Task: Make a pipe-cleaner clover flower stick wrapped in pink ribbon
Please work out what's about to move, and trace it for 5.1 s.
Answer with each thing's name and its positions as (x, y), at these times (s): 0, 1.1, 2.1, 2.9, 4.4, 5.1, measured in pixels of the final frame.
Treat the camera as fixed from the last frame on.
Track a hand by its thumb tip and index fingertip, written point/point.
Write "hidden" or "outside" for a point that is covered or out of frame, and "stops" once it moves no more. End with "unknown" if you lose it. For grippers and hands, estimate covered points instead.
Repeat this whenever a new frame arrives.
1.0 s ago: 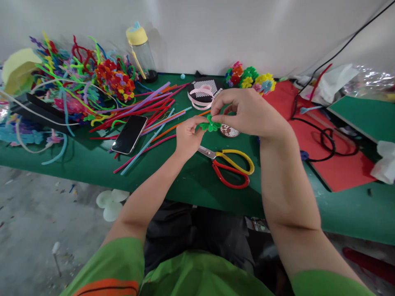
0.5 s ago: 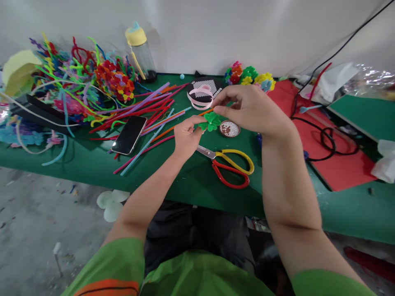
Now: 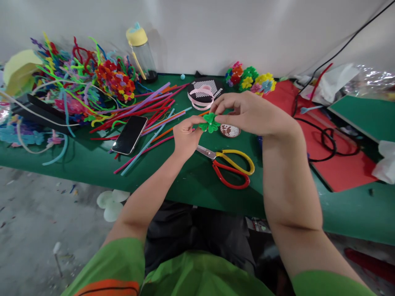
green clover flower stick: (209, 123) (206, 119) (198, 114) (231, 104) (224, 106) (224, 106)
black smartphone: (130, 135) (130, 135) (130, 135) (130, 135) (131, 125) (129, 135)
left hand: (206, 125)/(207, 123) (210, 122)/(199, 117) (202, 117)/(189, 113) (201, 119)/(193, 111) (142, 134)/(121, 117) (160, 126)/(164, 121)
right hand: (213, 120)/(214, 123) (207, 124)/(200, 113) (204, 126)/(204, 123) (233, 109)/(233, 111) (239, 152)/(234, 154) (208, 146)/(203, 147)

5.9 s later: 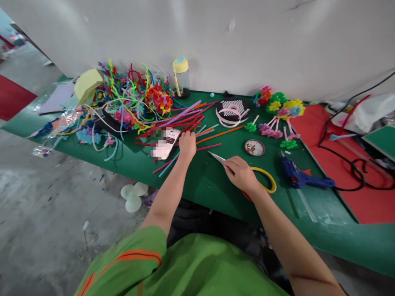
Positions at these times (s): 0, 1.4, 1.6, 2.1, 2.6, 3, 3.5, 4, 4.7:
light blue pipe cleaner: (170, 164) (170, 164) (170, 164) (170, 164) (170, 164) (170, 164) (170, 164) (170, 164) (200, 137)
orange pipe cleaner: (215, 136) (215, 136) (215, 136) (215, 136) (215, 136) (215, 136) (230, 141) (232, 142) (229, 138)
left hand: (190, 141)/(195, 136) (188, 138)/(192, 134) (189, 138)/(193, 136) (193, 135)/(195, 137) (193, 139)/(195, 137) (194, 138)/(196, 137) (196, 139)/(200, 138) (196, 141)/(204, 136) (190, 140)/(193, 137)
right hand: (226, 166)/(221, 168) (213, 144)/(211, 142) (211, 139)/(211, 139) (211, 139)/(214, 143) (208, 143)/(210, 143) (210, 140)/(205, 131) (209, 141)/(203, 142) (208, 139)/(202, 138) (226, 128)/(218, 129)

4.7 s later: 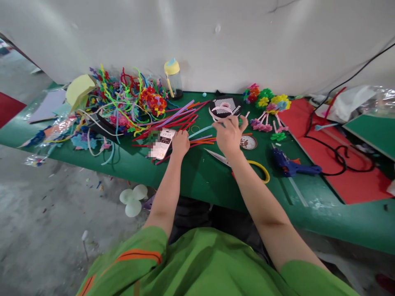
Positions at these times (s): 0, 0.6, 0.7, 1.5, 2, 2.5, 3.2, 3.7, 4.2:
light blue pipe cleaner: (195, 134) (228, 131) (231, 133) (236, 127) (262, 116) (260, 119) (259, 121) (279, 135) (284, 130)
light blue pipe cleaner: hidden hidden (215, 136) (203, 144) stops
left hand: (186, 138)/(188, 136) (200, 138)/(200, 136) (204, 140)/(202, 137) (199, 135)/(202, 134) (232, 144)/(231, 146) (238, 151)/(236, 154) (238, 153)/(237, 159) (238, 156)/(237, 163) (238, 158)/(236, 165)
right hand: (219, 125)/(211, 126) (258, 132)/(252, 132) (258, 136)/(252, 135) (259, 140)/(252, 139) (255, 139)/(256, 140) (250, 143)/(253, 145) (247, 145)/(253, 146) (270, 136)/(265, 139) (276, 136)/(272, 133)

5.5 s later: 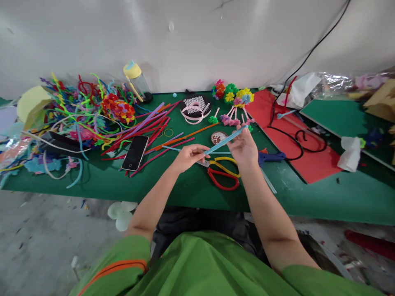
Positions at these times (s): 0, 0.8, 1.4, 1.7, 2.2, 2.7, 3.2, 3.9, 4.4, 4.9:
left hand: (206, 155)/(210, 149) (203, 149)/(204, 147) (198, 144)/(198, 144) (200, 146)/(199, 147) (205, 154)/(203, 155) (205, 153)/(203, 153) (206, 155)/(204, 156) (206, 155)/(204, 155) (206, 154)/(203, 153) (206, 153)/(205, 151)
right hand: (243, 127)/(244, 125) (243, 128)/(243, 128) (241, 128)/(240, 130) (237, 130)/(240, 128) (241, 129)/(242, 130) (242, 131)/(238, 130) (242, 134)/(241, 136) (242, 131)/(243, 133) (242, 129)/(245, 127) (245, 126)/(247, 126)

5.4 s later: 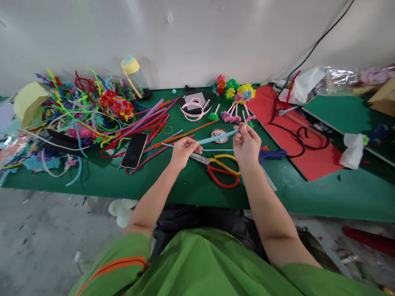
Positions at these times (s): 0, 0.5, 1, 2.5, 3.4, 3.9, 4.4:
light blue pipe cleaner: (218, 137) (217, 131) (219, 135) (220, 139) (217, 150) stops
left hand: (199, 142)/(197, 144) (194, 139)/(190, 143) (196, 141)/(192, 144) (199, 149)/(198, 152) (208, 160)/(204, 161) (224, 142)/(225, 146) (233, 141)/(230, 147)
right hand: (241, 123)/(241, 125) (231, 128)/(233, 126) (226, 131)/(227, 132) (242, 128)/(243, 128) (233, 130)/(238, 128) (224, 135)/(229, 134) (239, 131)/(240, 131)

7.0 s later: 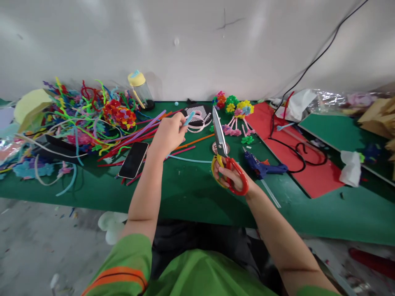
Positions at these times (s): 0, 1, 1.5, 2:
light blue pipe cleaner: (188, 120) (198, 122) (203, 125) (203, 125)
red and yellow scissors: (223, 156) (219, 164) (223, 165) (222, 166)
left hand: (187, 127)/(187, 127) (194, 130)/(195, 129) (198, 134)/(203, 127) (196, 133)/(203, 123)
right hand: (219, 168)/(218, 170) (228, 167)/(209, 175) (232, 163)/(214, 176) (234, 165)/(215, 176)

